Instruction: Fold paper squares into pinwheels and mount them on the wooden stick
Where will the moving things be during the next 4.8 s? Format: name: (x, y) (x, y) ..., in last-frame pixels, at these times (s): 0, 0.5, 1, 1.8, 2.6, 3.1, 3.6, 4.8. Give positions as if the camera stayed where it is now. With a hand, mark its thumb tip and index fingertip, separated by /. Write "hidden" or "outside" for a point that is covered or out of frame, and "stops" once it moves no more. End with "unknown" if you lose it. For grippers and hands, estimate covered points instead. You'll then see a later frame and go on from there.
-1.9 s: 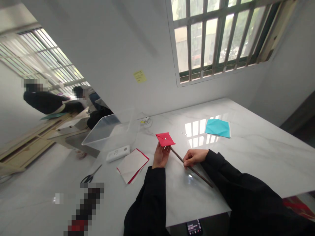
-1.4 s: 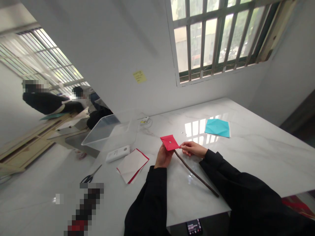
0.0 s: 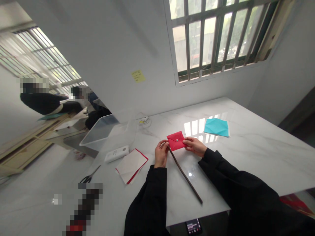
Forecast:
red paper square: (176, 140) (177, 140) (175, 142) (175, 143) (176, 145) (175, 144) (175, 145) (166, 142)
small metal pin: (177, 140) (178, 139) (176, 142) (176, 143) (177, 146) (177, 145) (177, 145) (186, 140)
left hand: (169, 142)/(167, 141) (165, 140)/(164, 138) (174, 144)/(173, 139) (174, 145)/(173, 141) (176, 146)/(175, 142) (177, 147)/(176, 142) (178, 147)/(176, 143) (166, 143)/(163, 141)
right hand: (183, 142)/(183, 142) (184, 139)/(183, 139) (182, 141)/(181, 138) (180, 144)/(179, 140) (179, 147)/(177, 145) (179, 147)/(177, 146) (179, 146)/(178, 147) (191, 141)/(187, 141)

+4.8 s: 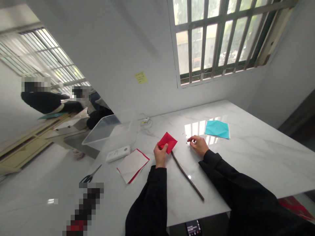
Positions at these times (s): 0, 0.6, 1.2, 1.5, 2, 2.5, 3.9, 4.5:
red paper square: (167, 142) (168, 142) (170, 145) (174, 147) (177, 143) (180, 145) (179, 142) (178, 143)
left hand: (167, 143)/(165, 142) (166, 142)/(164, 141) (169, 142)/(167, 140) (174, 143)/(171, 140) (175, 146)/(165, 136) (175, 144)/(178, 145) (172, 144)/(169, 143) (172, 143)/(171, 140)
right hand: (192, 142)/(188, 142) (190, 143)/(186, 143) (183, 142)/(181, 139) (178, 152)/(177, 143) (182, 147)/(182, 136) (182, 146)/(189, 129) (187, 139)/(185, 135) (187, 138)/(184, 137)

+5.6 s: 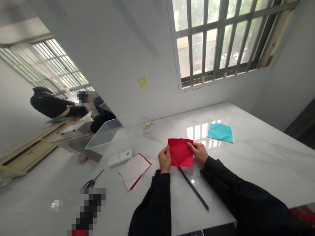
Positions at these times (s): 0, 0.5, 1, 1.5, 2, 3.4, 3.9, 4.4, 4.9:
red paper square: (181, 152) (179, 156) (154, 155) (136, 169) (133, 168) (131, 172) stops
blue paper square: (220, 132) (220, 132) (220, 132) (220, 132) (220, 132) (220, 130) (207, 129) (179, 153) (182, 152)
left hand: (170, 146)/(173, 151) (171, 147)/(173, 147) (143, 156)/(146, 153) (144, 181)/(146, 169) (142, 175)/(138, 165) (177, 157)/(176, 157) (174, 153)/(174, 154) (173, 154)/(170, 146) (171, 151)/(176, 147)
right hand: (188, 143)/(188, 150) (184, 150)/(185, 154) (183, 153)/(183, 154) (183, 156)/(182, 157) (184, 156)/(182, 157) (216, 135)/(215, 133) (210, 132)/(208, 131) (185, 149)/(183, 146) (185, 149)/(183, 149)

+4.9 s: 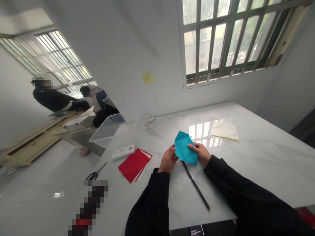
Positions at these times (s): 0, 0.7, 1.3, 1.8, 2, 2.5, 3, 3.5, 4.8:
blue paper square: (185, 147) (186, 148) (184, 152) (184, 154) (184, 154) (186, 151) (184, 154) (186, 158) (185, 160)
left hand: (174, 147)/(179, 143) (181, 150)/(180, 145) (181, 151)/(179, 146) (182, 152)/(179, 147) (182, 152)/(180, 147) (181, 151)/(180, 149) (177, 148)/(176, 150) (178, 151)/(176, 150) (183, 153)/(177, 143)
right hand: (188, 145)/(186, 146) (188, 145)/(185, 146) (185, 150)/(183, 150) (184, 151)/(183, 153) (184, 151)/(184, 154) (185, 148)/(185, 151) (184, 151)/(184, 153) (183, 153)/(183, 154) (183, 154)/(182, 155)

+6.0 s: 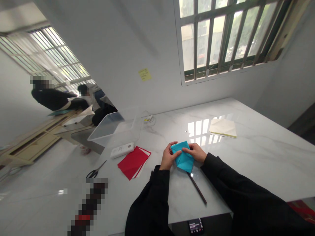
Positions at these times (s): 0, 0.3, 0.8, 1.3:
left hand: (182, 151)/(177, 143) (181, 150)/(178, 144) (181, 151)/(178, 149) (176, 146)/(176, 149)

